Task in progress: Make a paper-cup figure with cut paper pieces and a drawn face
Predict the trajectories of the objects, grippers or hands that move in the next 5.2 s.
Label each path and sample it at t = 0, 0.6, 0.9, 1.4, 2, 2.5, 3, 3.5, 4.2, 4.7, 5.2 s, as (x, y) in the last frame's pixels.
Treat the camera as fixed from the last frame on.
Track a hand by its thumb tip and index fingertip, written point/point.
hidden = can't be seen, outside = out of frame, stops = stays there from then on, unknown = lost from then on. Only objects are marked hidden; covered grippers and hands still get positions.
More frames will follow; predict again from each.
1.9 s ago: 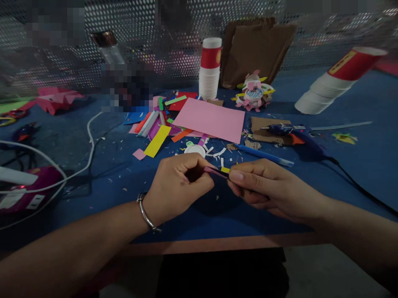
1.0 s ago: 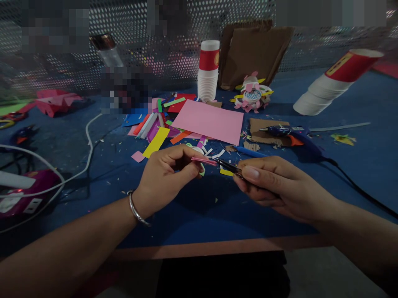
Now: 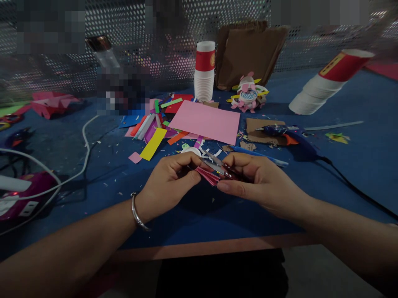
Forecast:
small dark-handled scissors: (225, 171) (225, 169) (230, 164) (226, 176) (233, 164) (231, 159) (223, 170) (224, 167) (227, 171) (227, 171) (224, 176)
small pink paper piece: (208, 175) (210, 171) (208, 170) (208, 175) (214, 171) (198, 157) (195, 155) (201, 160) (205, 164) (206, 165) (206, 170)
left hand: (208, 172)/(211, 174) (209, 174)/(212, 174) (205, 176)/(206, 177) (205, 177)/(211, 171) (220, 183)/(216, 173) (202, 162)/(197, 160) (193, 160)/(194, 159) (201, 163)/(200, 163) (207, 165)/(206, 167) (210, 166)/(204, 168) (207, 169)/(204, 172)
right hand: (213, 193)/(223, 180) (213, 190)/(220, 179) (216, 181)/(227, 176) (218, 187)/(221, 182) (223, 174)/(235, 180) (225, 166)/(225, 178) (223, 166)/(220, 187) (225, 161)/(223, 190) (227, 161)/(232, 197) (228, 163)/(234, 200) (224, 170)/(237, 202)

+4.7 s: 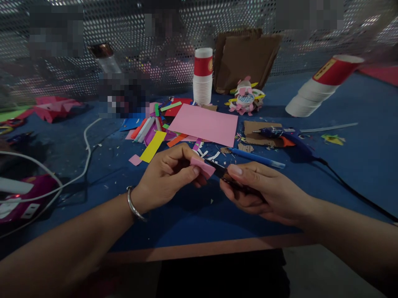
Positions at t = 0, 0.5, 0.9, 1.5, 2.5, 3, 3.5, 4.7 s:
small dark-handled scissors: (224, 172) (221, 177) (220, 176) (219, 176) (218, 176) (217, 178) (216, 179) (230, 172)
small pink paper piece: (203, 167) (203, 171) (205, 172) (205, 172) (205, 174) (206, 177) (212, 188) (208, 178)
left hand: (207, 168)/(202, 170) (204, 171)/(202, 174) (204, 173)/(202, 176) (201, 175)/(202, 176) (204, 179)/(203, 178) (203, 182)/(202, 182) (208, 192)/(209, 193) (208, 179)/(209, 177)
right hand: (225, 165)/(231, 200) (220, 172)/(233, 202) (221, 173)/(233, 202) (220, 173)/(233, 201) (218, 174)/(233, 201) (215, 176)/(233, 202) (217, 175)/(235, 202) (214, 179)/(227, 184)

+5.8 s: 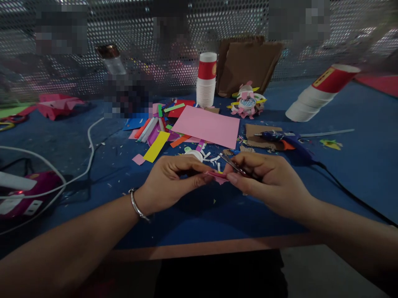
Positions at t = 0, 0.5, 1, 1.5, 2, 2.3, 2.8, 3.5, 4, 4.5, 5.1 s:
small dark-handled scissors: (240, 171) (228, 166) (233, 165) (231, 167) (225, 165) (224, 164) (216, 164) (216, 167) (217, 166) (220, 163) (224, 167)
small pink paper piece: (218, 176) (209, 162) (205, 158) (215, 166) (211, 164) (198, 161) (196, 158) (196, 159) (197, 160) (200, 163) (208, 175)
left hand: (214, 179)/(217, 177) (209, 164)/(207, 161) (204, 161)/(199, 142) (215, 167)/(205, 153) (210, 164)/(207, 164) (197, 165)/(200, 162) (192, 163)/(194, 157) (194, 162)/(196, 159) (194, 163)/(196, 159) (199, 165)/(199, 163) (207, 174)/(209, 173)
right hand: (225, 174)/(230, 183) (216, 174)/(222, 179) (216, 171)/(221, 175) (215, 171)/(231, 177) (214, 169)/(225, 174) (212, 178)/(219, 179) (217, 165)/(216, 187) (217, 166)/(217, 190) (218, 166)/(218, 190) (222, 162)/(219, 186) (210, 181)/(218, 178)

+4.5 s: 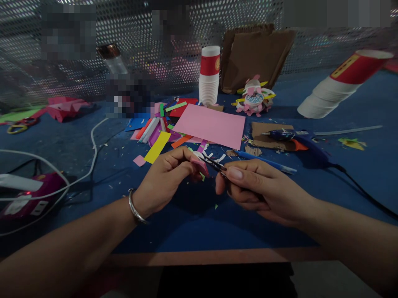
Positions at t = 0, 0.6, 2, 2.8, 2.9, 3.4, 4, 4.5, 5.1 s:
small dark-handled scissors: (220, 168) (225, 173) (226, 168) (227, 167) (227, 168) (211, 192) (211, 200) (223, 181) (214, 175)
small pink paper piece: (200, 166) (208, 181) (211, 172) (211, 173) (212, 174) (184, 156) (188, 161) (183, 159) (190, 166)
left hand: (198, 168)/(198, 167) (207, 179)/(209, 179) (213, 178)/(208, 176) (219, 182)/(206, 173) (219, 181)/(207, 172) (190, 162)/(183, 147) (195, 166)/(189, 150) (192, 159)/(191, 148) (193, 168)/(200, 155)
right hand: (222, 168)/(220, 193) (208, 189)/(218, 184) (209, 178)/(223, 182) (212, 176)/(222, 179) (212, 175)/(221, 179) (210, 199)/(211, 192) (214, 204)/(214, 204) (219, 188)/(227, 189) (217, 176)/(214, 182)

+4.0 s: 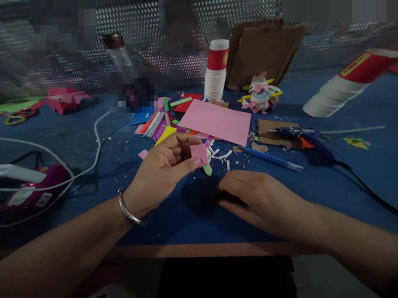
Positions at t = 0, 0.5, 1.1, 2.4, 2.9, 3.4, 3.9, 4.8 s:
small dark-handled scissors: (219, 195) (234, 175) (224, 169) (226, 177) stops
small pink paper piece: (199, 155) (193, 153) (200, 159) (214, 173) stops
left hand: (205, 159)/(200, 144) (203, 152)/(201, 142) (204, 161)/(210, 149) (212, 179)/(227, 168) (209, 181)/(226, 170) (211, 183)/(228, 172) stops
right hand: (222, 198)/(222, 198) (231, 181)/(238, 183) (228, 170)/(223, 177) (225, 178)/(226, 188) (223, 178)/(224, 188) (224, 182)/(223, 190) (224, 177)/(227, 188) (223, 179)/(229, 190)

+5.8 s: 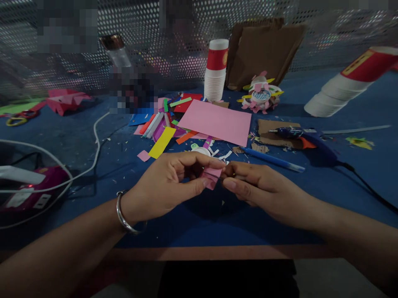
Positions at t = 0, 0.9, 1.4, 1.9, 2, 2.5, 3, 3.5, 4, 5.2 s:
small dark-handled scissors: (223, 178) (227, 178) (222, 175) (219, 192) (221, 199) (221, 199) (221, 199) (221, 199) (221, 199) (237, 158)
small pink paper piece: (212, 176) (216, 181) (200, 165) (201, 163) (206, 168) (217, 174) (218, 170) (222, 165) (219, 170) (198, 146)
small pink paper rectangle: hidden hidden (202, 153) (200, 146) (205, 151) (213, 161) (204, 171) (196, 180) hidden (187, 183)
left hand: (213, 183)/(226, 166) (211, 188)/(229, 175) (205, 169)/(211, 147) (206, 164)/(208, 138) (209, 168)/(212, 143) (214, 161)/(219, 154) (215, 166)/(211, 161) (196, 179)/(197, 171) (214, 180)/(208, 166) (199, 149)/(193, 149)
right hand: (220, 181)/(223, 191) (219, 184)/(214, 188) (220, 182)/(221, 186) (218, 197)/(221, 192) (221, 183)/(220, 180) (228, 171)/(227, 179) (228, 169)/(229, 175) (229, 164)/(232, 170) (226, 167)/(229, 174) (238, 167)/(239, 162)

